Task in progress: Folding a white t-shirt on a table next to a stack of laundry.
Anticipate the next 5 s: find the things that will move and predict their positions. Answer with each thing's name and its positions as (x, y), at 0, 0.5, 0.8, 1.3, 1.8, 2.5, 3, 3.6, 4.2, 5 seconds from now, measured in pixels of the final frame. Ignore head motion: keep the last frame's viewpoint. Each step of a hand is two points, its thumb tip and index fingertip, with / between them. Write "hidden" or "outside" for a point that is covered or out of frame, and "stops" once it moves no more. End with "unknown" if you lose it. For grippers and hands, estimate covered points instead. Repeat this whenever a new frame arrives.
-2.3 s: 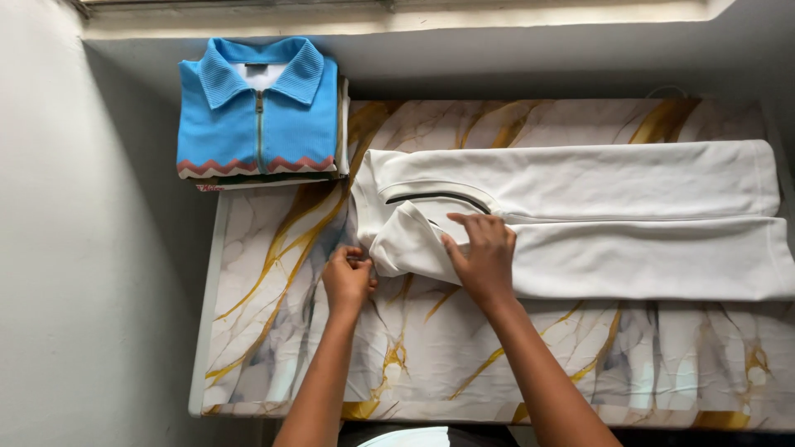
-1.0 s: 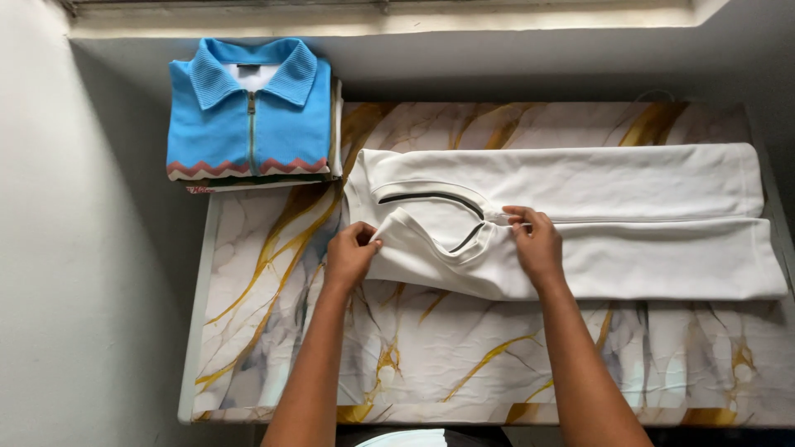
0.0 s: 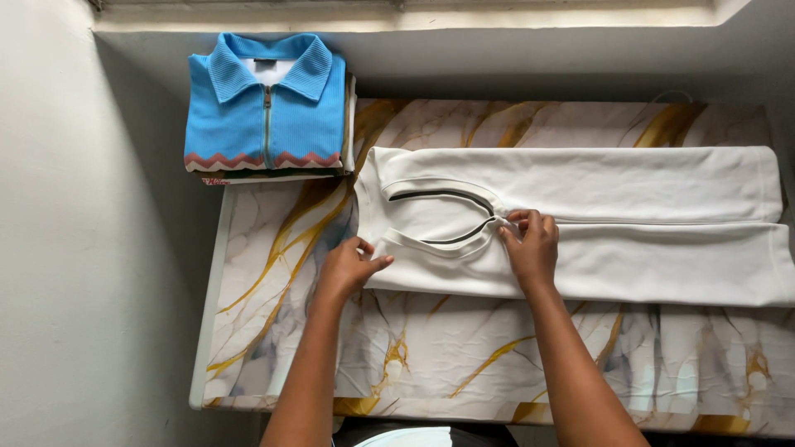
white t-shirt: (571, 225) (574, 222) (574, 226) (568, 222) (570, 228) (568, 212) (577, 230) (543, 233) (557, 223) (571, 219)
left hand: (387, 262)/(369, 253) (377, 243)/(367, 234) (388, 193)/(379, 178) (373, 197)/(360, 166) (379, 181)/(372, 150) (443, 257)/(422, 203) (465, 281)/(481, 255) (535, 290)/(525, 244) (549, 272)/(541, 226) (589, 257)/(585, 219)
right hand: (500, 230)/(512, 221) (514, 226)/(523, 210) (508, 224)/(503, 196) (512, 225)/(498, 208) (518, 220)/(502, 202) (486, 213)/(510, 177) (545, 241)/(550, 214) (557, 245)/(581, 210) (569, 234)/(592, 201) (596, 247)/(621, 204)

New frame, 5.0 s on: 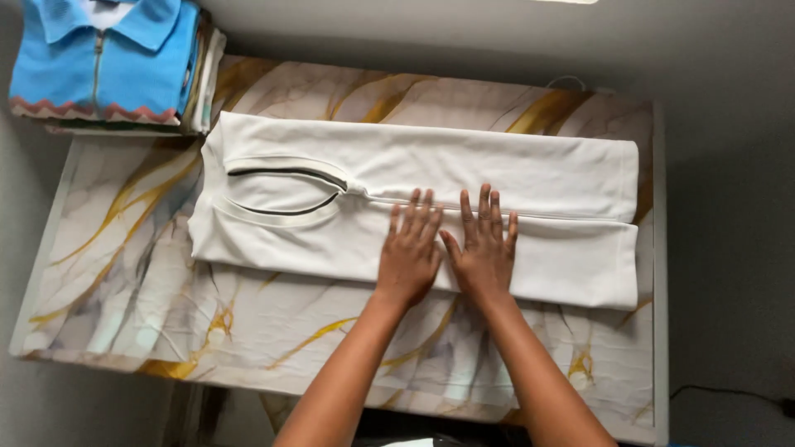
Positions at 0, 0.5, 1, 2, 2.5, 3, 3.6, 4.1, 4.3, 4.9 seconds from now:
white t-shirt: (419, 205) (399, 206) (406, 205) (395, 201) (402, 198) (409, 198) (414, 207) (410, 218) (411, 221) (413, 230)
left hand: (436, 243)/(432, 204) (456, 239)/(437, 195) (367, 170)/(362, 154) (350, 124)/(346, 121) (368, 143)/(351, 124) (408, 191)/(397, 185) (393, 216)/(393, 211) (397, 221)/(390, 207) (428, 235)/(399, 200) (427, 245)/(399, 206)
right hand: (441, 232)/(464, 191) (521, 237)/(546, 201) (568, 183)/(574, 163) (603, 128)/(603, 160) (594, 134)/(615, 131) (590, 163)/(624, 143) (590, 222)/(594, 209) (590, 218)/(607, 198) (528, 235)/(550, 196) (528, 258)/(555, 221)

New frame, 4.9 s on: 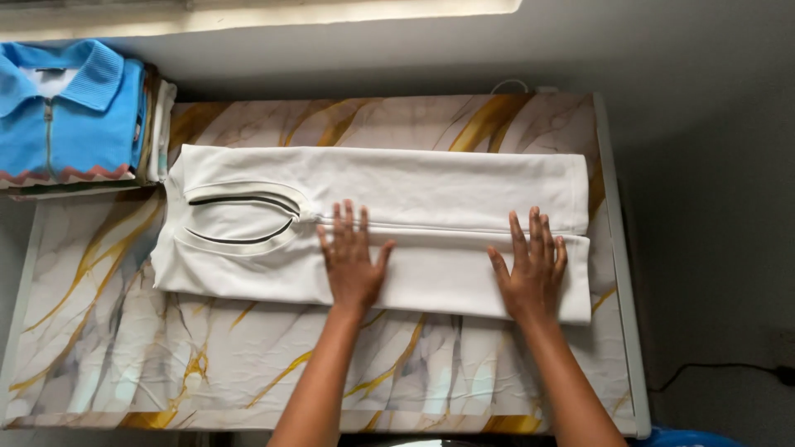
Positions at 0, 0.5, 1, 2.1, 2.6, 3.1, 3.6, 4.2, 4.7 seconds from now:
left hand: (394, 244)/(366, 207) (511, 287)/(504, 236) (537, 292)/(527, 238) (483, 282)/(471, 234) (403, 283)/(382, 236) (368, 291)/(347, 241) (353, 295)/(329, 242) (344, 300)/(316, 247) (313, 307)/(299, 262)
right hand: (489, 251)/(513, 214) (577, 236)/(602, 221) (561, 230)/(592, 233) (496, 257)/(515, 219) (465, 258)/(488, 224) (397, 268)/(422, 228) (390, 265)/(423, 225) (383, 268)/(410, 225) (368, 273)/(409, 243)

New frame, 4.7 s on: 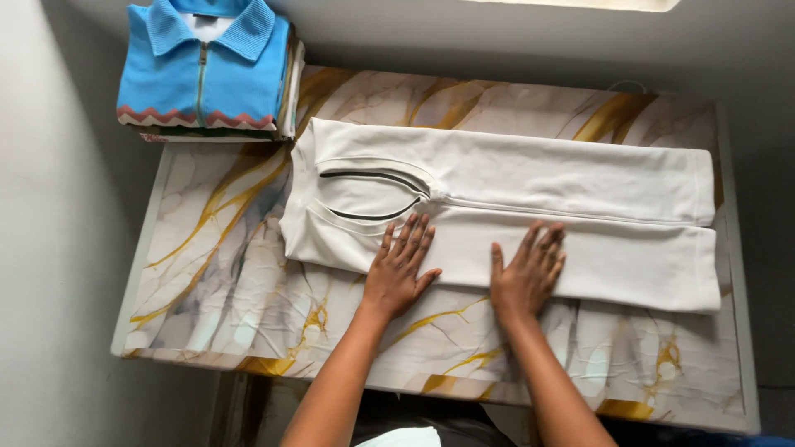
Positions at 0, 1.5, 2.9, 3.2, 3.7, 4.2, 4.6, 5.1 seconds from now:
white t-shirt: (503, 209) (478, 197) (479, 203) (477, 198) (486, 199) (491, 200) (488, 200) (485, 200)
left hand: (442, 270)/(432, 225) (311, 182)/(290, 181) (286, 202)/(272, 191) (294, 202)/(290, 191) (291, 215)/(299, 204) (304, 203)/(299, 205) (302, 192)/(298, 195) (298, 193)/(285, 182)
right hand: (495, 245)/(543, 221) (325, 205)/(325, 191) (309, 204)/(309, 192) (308, 207)/(309, 201) (328, 221)/(330, 209) (350, 199)/(351, 191) (382, 200)/(387, 190) (379, 200)/(395, 186)

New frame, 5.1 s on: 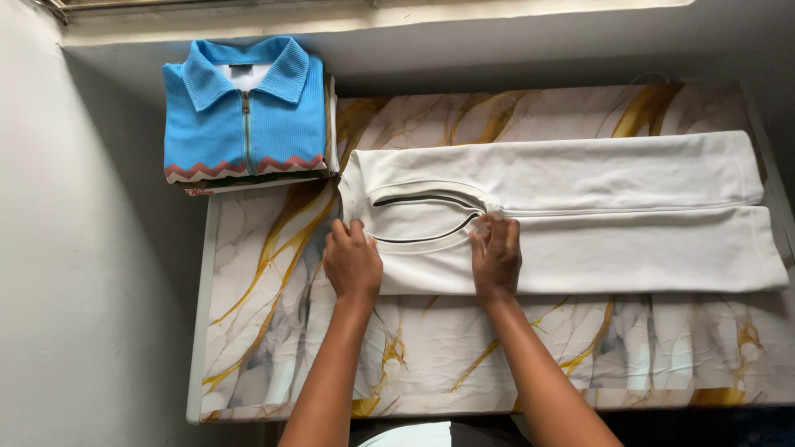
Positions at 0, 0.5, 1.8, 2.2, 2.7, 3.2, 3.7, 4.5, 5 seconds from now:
left hand: (376, 241)/(361, 231) (373, 213)/(380, 196) (465, 273)/(457, 236) (467, 277)/(464, 240) (480, 287)/(471, 249) (524, 300)/(521, 257) (563, 322)/(559, 282) (591, 296)/(587, 259) (597, 293)/(592, 255)
right hand: (466, 236)/(483, 220) (472, 213)/(477, 196) (479, 245)/(504, 211) (488, 262)/(518, 229) (500, 270)/(526, 232) (573, 296)/(606, 258) (631, 296)/(653, 258) (694, 271)/(718, 236) (697, 263)/(720, 228)

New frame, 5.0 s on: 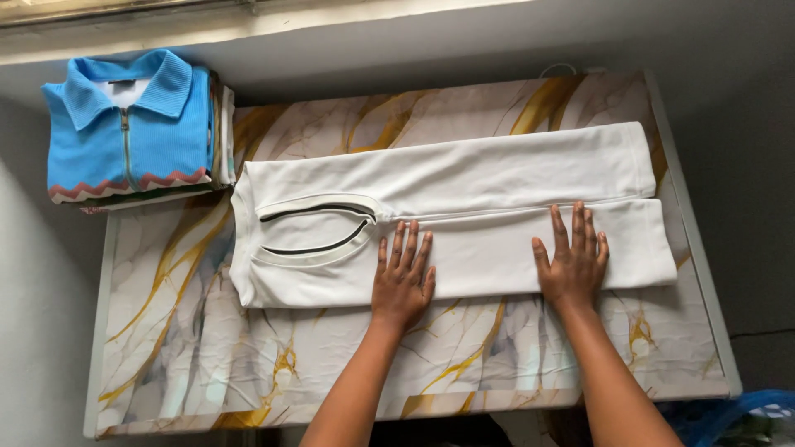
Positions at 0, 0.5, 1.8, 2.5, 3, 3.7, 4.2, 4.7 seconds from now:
white t-shirt: (447, 216) (447, 216) (447, 216) (447, 216) (447, 216) (428, 204) (420, 205) (430, 200)
left hand: (433, 267)/(428, 230) (435, 259)/(431, 221) (483, 190)/(454, 152) (533, 223)/(513, 180) (529, 218)/(513, 176) (600, 234)/(591, 188) (609, 238)/(596, 192) (581, 199)/(571, 179)
right hand: (535, 240)/(555, 205) (540, 236)/(563, 204) (539, 208)/(552, 170) (599, 185)/(618, 150) (597, 185)/(617, 149) (631, 189)/(659, 168) (620, 183)/(642, 190) (594, 172)/(619, 168)

